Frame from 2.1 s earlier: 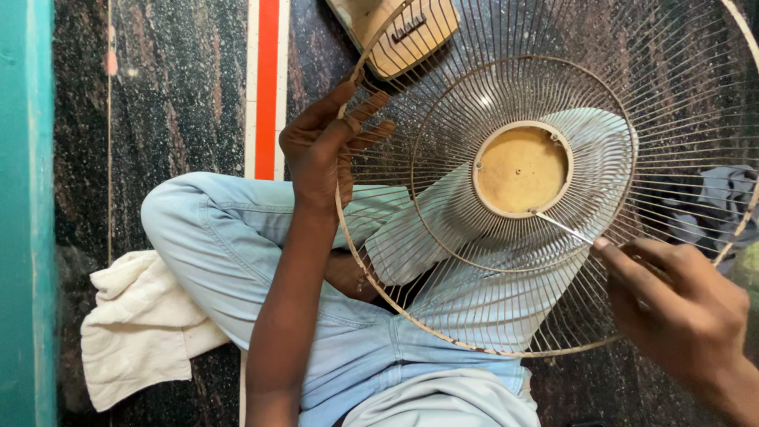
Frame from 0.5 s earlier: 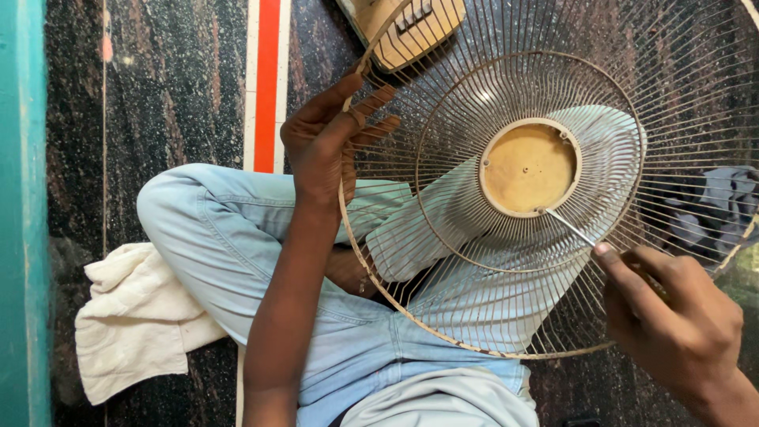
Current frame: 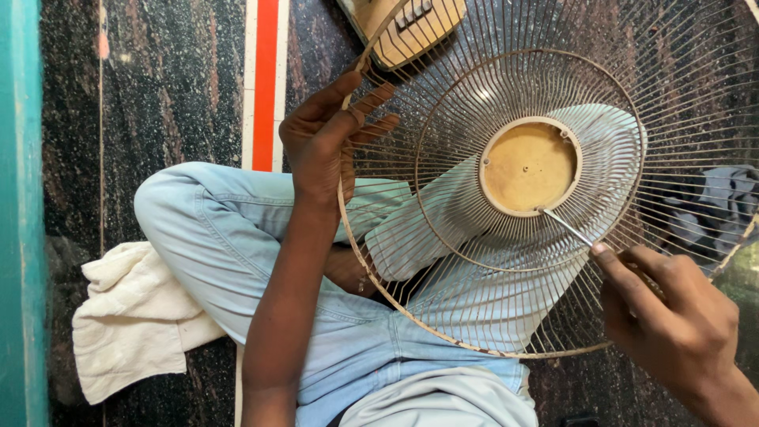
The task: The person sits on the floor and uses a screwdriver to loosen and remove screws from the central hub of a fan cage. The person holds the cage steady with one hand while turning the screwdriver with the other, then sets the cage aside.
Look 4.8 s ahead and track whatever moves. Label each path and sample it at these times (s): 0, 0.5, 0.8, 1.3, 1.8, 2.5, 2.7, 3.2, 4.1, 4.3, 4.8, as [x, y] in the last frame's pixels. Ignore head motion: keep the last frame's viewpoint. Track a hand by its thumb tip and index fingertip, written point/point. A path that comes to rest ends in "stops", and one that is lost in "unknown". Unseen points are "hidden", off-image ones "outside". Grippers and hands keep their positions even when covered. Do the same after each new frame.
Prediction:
yellow-handled screwdriver: [595, 248] [596, 251] [588, 240] [581, 229] [573, 236] [573, 229] [570, 234] [573, 224] [572, 235] [575, 233] [565, 235]
left hand: [355, 109]/[357, 77] [357, 107]/[358, 77] [359, 113]/[363, 79] [363, 117]/[361, 82] [364, 120]/[363, 84] [360, 123]/[363, 90] [362, 123]/[362, 91] [362, 125]/[365, 88] [368, 130]/[368, 96] [368, 134]/[370, 101] [360, 123]/[361, 94]
right hand: [619, 281]/[600, 250] [618, 299]/[596, 252] [621, 295]/[587, 240] [607, 278]/[587, 229] [607, 288]/[576, 242] [615, 283]/[580, 226] [601, 285]/[581, 243] [586, 266]/[586, 229] [606, 291]/[585, 243] [588, 276]/[589, 241] [596, 283]/[572, 240]

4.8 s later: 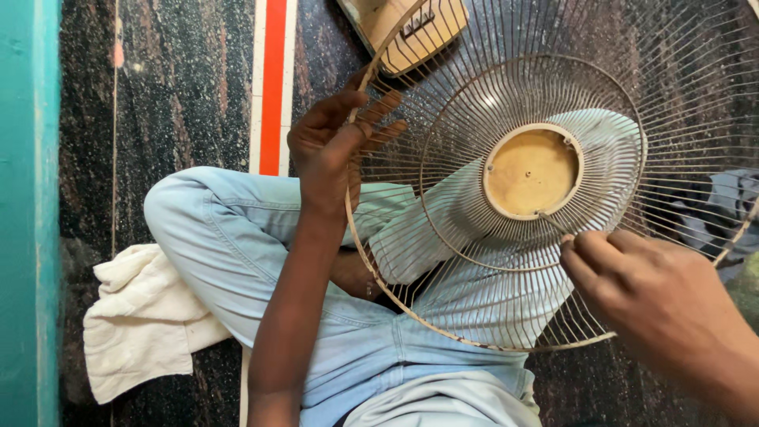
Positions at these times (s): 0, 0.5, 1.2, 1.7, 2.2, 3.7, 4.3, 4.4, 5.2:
yellow-handled screwdriver: [568, 237] [570, 231] [584, 234] [558, 201] [542, 200] [539, 185] [541, 187] [541, 185] [548, 189]
left hand: [363, 126]/[364, 98] [367, 117]/[366, 89] [369, 114]/[371, 90] [372, 122]/[374, 96] [376, 122]/[376, 97] [378, 129]/[381, 102] [379, 133]/[381, 103] [376, 135]/[380, 103] [382, 129]/[383, 101]
right hand: [598, 285]/[575, 242] [598, 276]/[592, 242] [592, 264]/[603, 250] [559, 227]/[563, 198] [559, 232]/[548, 200] [580, 210]/[551, 184] [566, 222]/[570, 193] [583, 217]/[556, 190] [569, 218]/[560, 192]

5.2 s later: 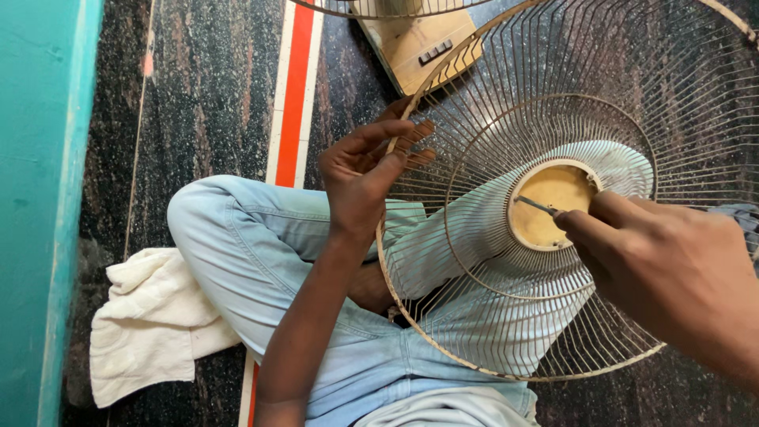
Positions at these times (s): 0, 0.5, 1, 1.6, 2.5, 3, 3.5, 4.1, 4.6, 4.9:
yellow-handled screwdriver: [557, 215] [560, 221] [564, 223] [560, 223] [546, 214] [528, 203] stops
right hand: [577, 243]/[568, 217] [576, 250]/[580, 229] [578, 256]/[580, 228] [574, 254]/[574, 226] [578, 254]/[570, 226] [563, 232]/[550, 207] [573, 207]/[548, 190] [550, 204]/[557, 210] [559, 237]/[564, 217] [573, 231]/[574, 220]

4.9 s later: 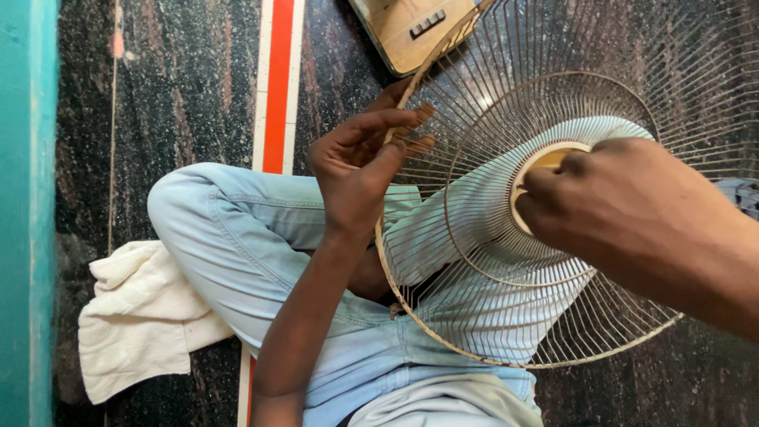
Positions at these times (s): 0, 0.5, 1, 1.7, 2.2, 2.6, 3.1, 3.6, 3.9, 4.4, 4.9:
round wire fan cage: [557, 189] [552, 192] [556, 189] [552, 189] [552, 190] [552, 189] [557, 191] [573, 191] [565, 186] [551, 89] [522, 75]
yellow-handled screwdriver: [524, 187] [527, 190] [524, 187] [523, 188] [521, 189] [526, 190] [571, 201] [668, 377] hidden hidden hidden
left hand: [400, 140]/[408, 116] [404, 141]/[411, 117] [403, 144]/[412, 119] [403, 144]/[413, 116] [402, 145]/[412, 117] [402, 143]/[411, 115] [396, 131]/[402, 111] [391, 139]/[392, 101] [378, 134]/[398, 111] [319, 117]/[359, 143] [303, 83]/[320, 62]
right hand: [574, 216]/[575, 205] [573, 202]/[578, 181] [568, 224]/[567, 202] [565, 207]/[575, 198] [563, 216]/[561, 185] [569, 227]/[565, 205] [595, 226]/[617, 217] [681, 376]/[687, 339] [675, 325]/[679, 285] [533, 108]/[543, 101] [526, 89]/[536, 95]

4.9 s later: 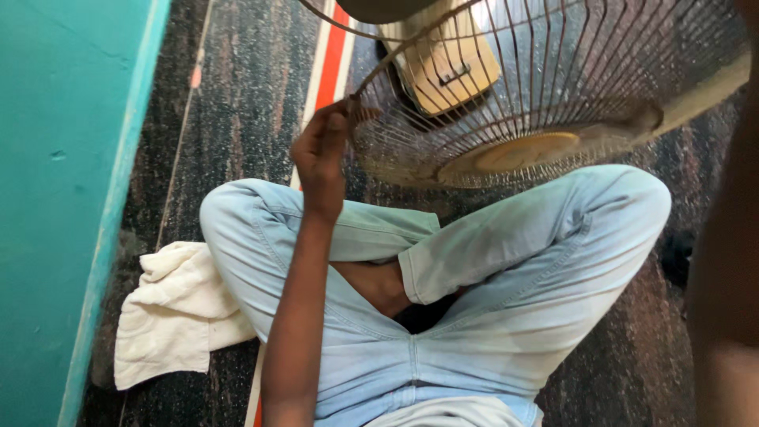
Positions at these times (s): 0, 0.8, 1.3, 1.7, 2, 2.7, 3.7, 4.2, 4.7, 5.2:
round wire fan cage: [528, 119] [554, 128] [494, 199] [483, 210] [466, 178] [424, 158] [413, 146] [420, 140] [413, 140] [411, 146]
yellow-handled screwdriver: hidden hidden [620, 318] [552, 343] [510, 358] hidden [496, 96] [501, 75] [465, 81] [470, 93]
left hand: [339, 114]/[354, 99] [369, 122]/[371, 122] [324, 212]/[343, 240] [314, 255]/[330, 258] [333, 204]/[311, 175] [301, 182]/[287, 151] [289, 173]/[295, 150] [304, 162]/[306, 156] [289, 166]/[292, 164] [292, 171]/[297, 167]
right hand: [535, 132]/[546, 139] [553, 98]/[557, 124] [625, 319]/[613, 276] [563, 362]/[570, 348] [508, 351]/[526, 310] [444, 271]/[451, 258] [504, 107]/[500, 87] [493, 73]/[494, 70] [474, 81]/[470, 77] [468, 94]/[471, 86]

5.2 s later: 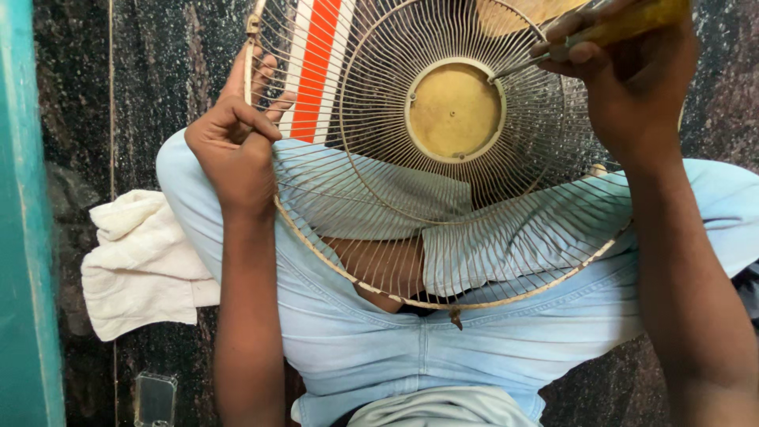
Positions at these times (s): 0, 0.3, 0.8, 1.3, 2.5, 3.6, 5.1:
yellow-handled screwdriver: [584, 43] [579, 46] [533, 74] [570, 47] [560, 47] [543, 48] [548, 65]
left hand: [268, 128]/[275, 127] [268, 129]/[275, 127] [279, 123]/[276, 130] [272, 131]/[276, 131] [287, 114]/[281, 127] [274, 125]/[278, 125] [275, 121]/[278, 123]
right hand: [579, 44]/[591, 28] [574, 52]/[591, 37] [521, 86]/[545, 59] [551, 57]/[585, 28] [542, 51]/[565, 30] [532, 53]/[549, 31] [518, 72]/[538, 49]

